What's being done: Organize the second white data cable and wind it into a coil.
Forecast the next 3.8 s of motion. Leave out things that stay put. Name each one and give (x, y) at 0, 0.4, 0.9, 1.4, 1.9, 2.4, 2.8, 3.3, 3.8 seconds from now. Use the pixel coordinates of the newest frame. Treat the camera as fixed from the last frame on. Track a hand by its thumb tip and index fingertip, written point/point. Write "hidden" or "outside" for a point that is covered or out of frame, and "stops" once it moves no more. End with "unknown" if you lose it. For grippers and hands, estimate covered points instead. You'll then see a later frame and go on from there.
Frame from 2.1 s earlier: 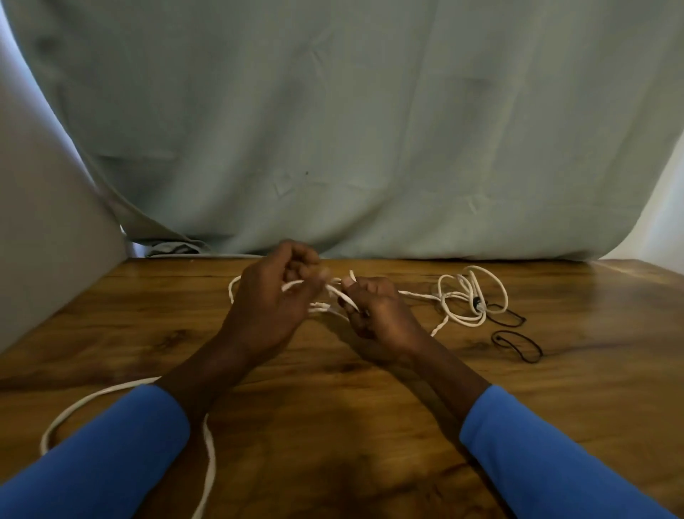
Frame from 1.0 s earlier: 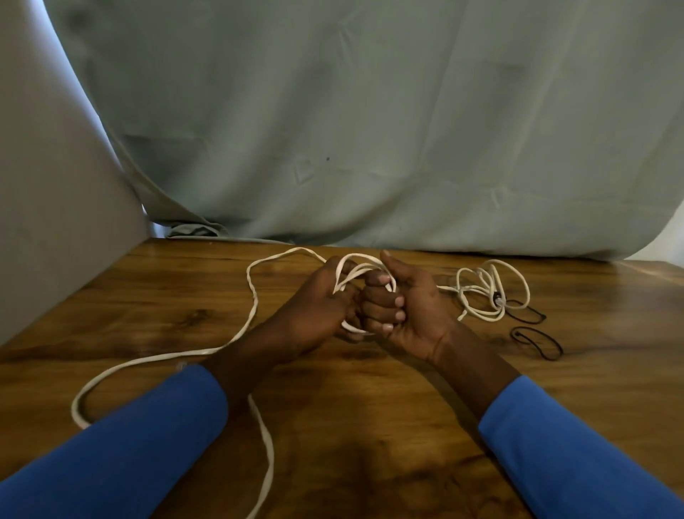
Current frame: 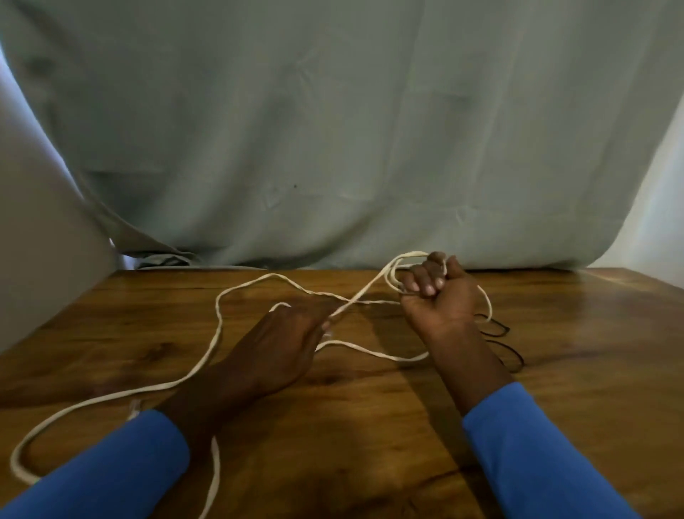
white data cable: (411, 272) (376, 268) (348, 286) (326, 297) (318, 315) (344, 286) (332, 300) (298, 325) (331, 297)
left hand: (333, 318)/(349, 298) (352, 343)/(359, 339) (339, 353)/(338, 352) (314, 288)/(315, 264) (303, 284)/(323, 284) (348, 301)/(335, 229) (344, 304)/(329, 271) (214, 252)/(222, 233) (277, 302)/(286, 298)
right hand: (441, 254)/(436, 257) (350, 268)/(338, 282) (336, 281)/(324, 305) (328, 279)/(326, 303) (331, 274)/(320, 302) (310, 290)/(298, 310) (324, 289)/(331, 316) (302, 294)/(325, 320) (355, 259)/(374, 291)

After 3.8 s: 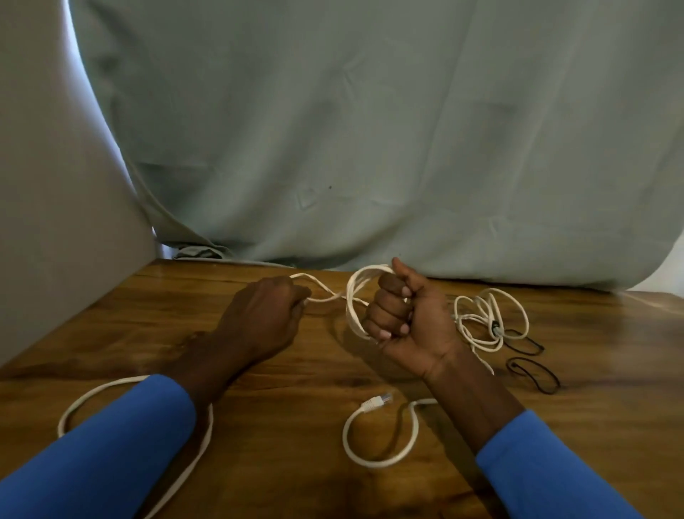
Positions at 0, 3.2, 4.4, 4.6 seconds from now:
white data cable: (366, 299) (347, 325) (474, 300) (445, 269)
left hand: (311, 299)/(318, 296) (327, 263)/(352, 290) (359, 390)/(377, 376) (359, 367)/(373, 365)
right hand: (393, 262)/(412, 296) (367, 286)/(374, 313) (471, 270)/(455, 281) (410, 272)/(412, 283)

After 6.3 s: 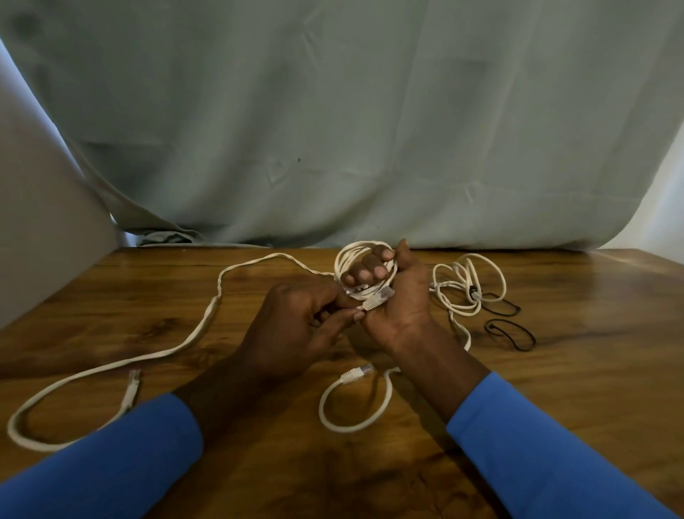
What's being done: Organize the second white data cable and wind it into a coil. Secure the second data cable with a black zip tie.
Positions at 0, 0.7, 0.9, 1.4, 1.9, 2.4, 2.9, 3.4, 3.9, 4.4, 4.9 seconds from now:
white data cable: (363, 270) (334, 303) (337, 309) (340, 329) (301, 284) (307, 294) (306, 308) (312, 306) (417, 323) (610, 342) (594, 346)
black zip tie: (510, 334) (510, 334) (510, 334) (510, 334) (510, 334) (510, 334) (510, 334) (510, 334) (510, 334) (515, 334) (526, 289)
left hand: (360, 310)/(354, 311) (369, 328)/(354, 260) (367, 318)/(360, 263) (345, 284)/(352, 289) (285, 245)/(292, 244) (283, 260)/(295, 258) (302, 267)/(326, 255) (318, 271)/(325, 259) (435, 284)/(443, 265) (517, 313)/(528, 305) (503, 274)/(509, 269)
right hand: (395, 238)/(384, 258) (355, 229)/(323, 307) (370, 220)/(330, 297) (355, 229)/(316, 290) (302, 269)/(296, 252) (320, 281)/(325, 271) (326, 298)/(323, 260) (321, 274)/(328, 269) (441, 308)/(436, 283) (645, 337)/(618, 342) (624, 334)/(599, 337)

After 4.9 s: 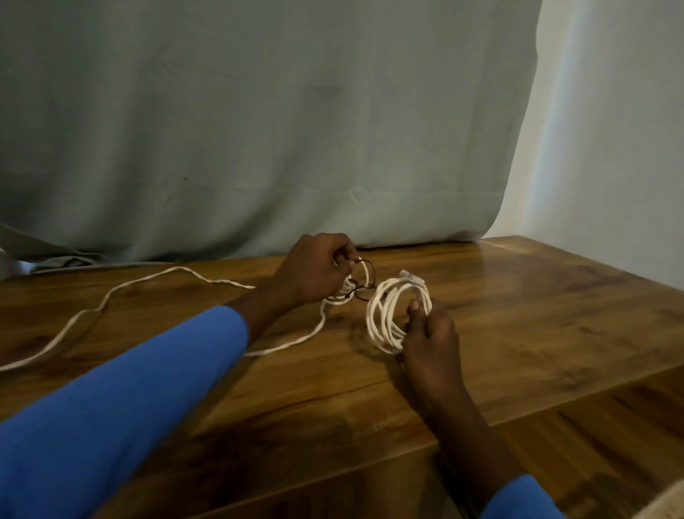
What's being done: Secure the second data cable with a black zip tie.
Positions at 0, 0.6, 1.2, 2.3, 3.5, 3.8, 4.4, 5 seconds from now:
white data cable: (397, 312) (198, 293) (169, 321) (177, 297) (176, 304) (176, 299) (180, 283) (160, 300)
black zip tie: (361, 274) (124, 235) (149, 304) (190, 288) (190, 283) (186, 278) (163, 275) (145, 267)
left hand: (342, 263)/(346, 258) (136, 242)/(140, 233) (160, 282)/(171, 278) (158, 289)/(162, 277) (170, 296)/(173, 270) (163, 295)/(165, 274) (138, 262)/(160, 265) (124, 246)/(142, 267)
right hand: (415, 300)/(400, 305) (196, 267)/(209, 270) (175, 295)/(180, 290) (185, 273)/(178, 268) (177, 287)/(176, 286) (185, 282)/(173, 300) (153, 297)/(137, 308) (115, 303)/(110, 338)

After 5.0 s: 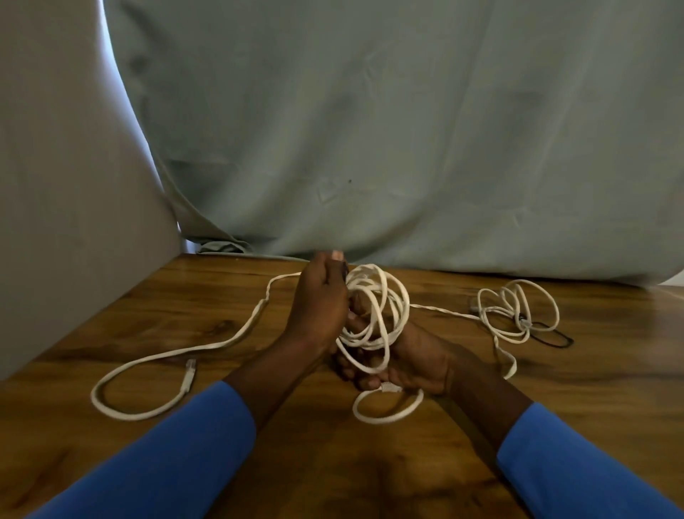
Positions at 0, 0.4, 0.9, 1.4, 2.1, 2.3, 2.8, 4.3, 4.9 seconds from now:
white data cable: (373, 314) (353, 345) (352, 349) (358, 352) (361, 354) (368, 355) (362, 350) stops
black zip tie: (346, 273) (348, 286) (353, 300) (359, 288) (357, 293) (362, 302) (362, 303) (362, 312) (363, 311)
left hand: (331, 248)/(344, 272) (344, 272)/(348, 284) (342, 275)/(336, 298) (328, 269)/(337, 260) (347, 280)/(345, 272) (344, 281)/(350, 269) (353, 302)/(355, 297) (349, 284)/(356, 276) (351, 286)/(357, 283)
right hand: (347, 313)/(333, 348) (359, 276)/(350, 269) (353, 293)/(357, 313) (356, 296)/(350, 304) (353, 303)/(350, 310) (353, 306)/(353, 314) (363, 295)/(360, 287) stops

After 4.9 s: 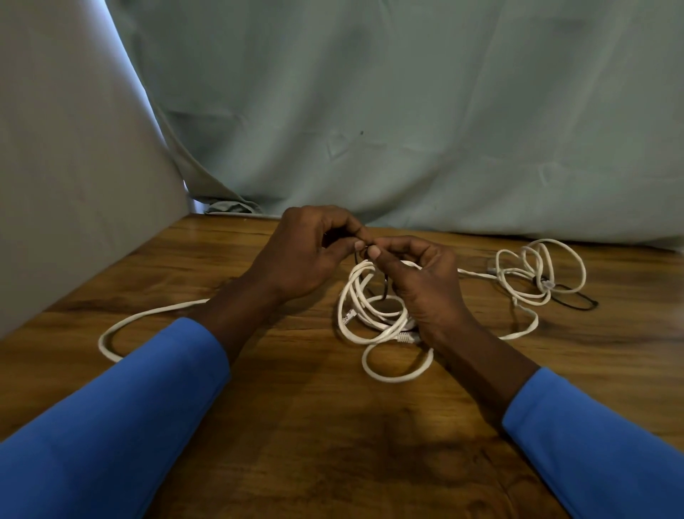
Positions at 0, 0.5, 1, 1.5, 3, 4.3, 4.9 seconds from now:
white data cable: (373, 303) (366, 306) (365, 305) (364, 302) (346, 314) (353, 287) (385, 264)
black zip tie: (373, 266) (370, 270) (376, 273) (375, 266) (323, 245) (301, 214) (411, 222)
left hand: (360, 240)/(367, 237) (354, 250)/(353, 238) (358, 254)/(361, 249) (356, 251)/(354, 248) (281, 193)/(289, 198) (213, 170)/(228, 172) (376, 209)/(365, 238)
right hand: (372, 251)/(373, 247) (366, 254)/(366, 247) (368, 255)/(375, 253) (378, 243)/(376, 243) (336, 304)/(335, 253) (362, 256)/(350, 264) (402, 248)/(385, 253)

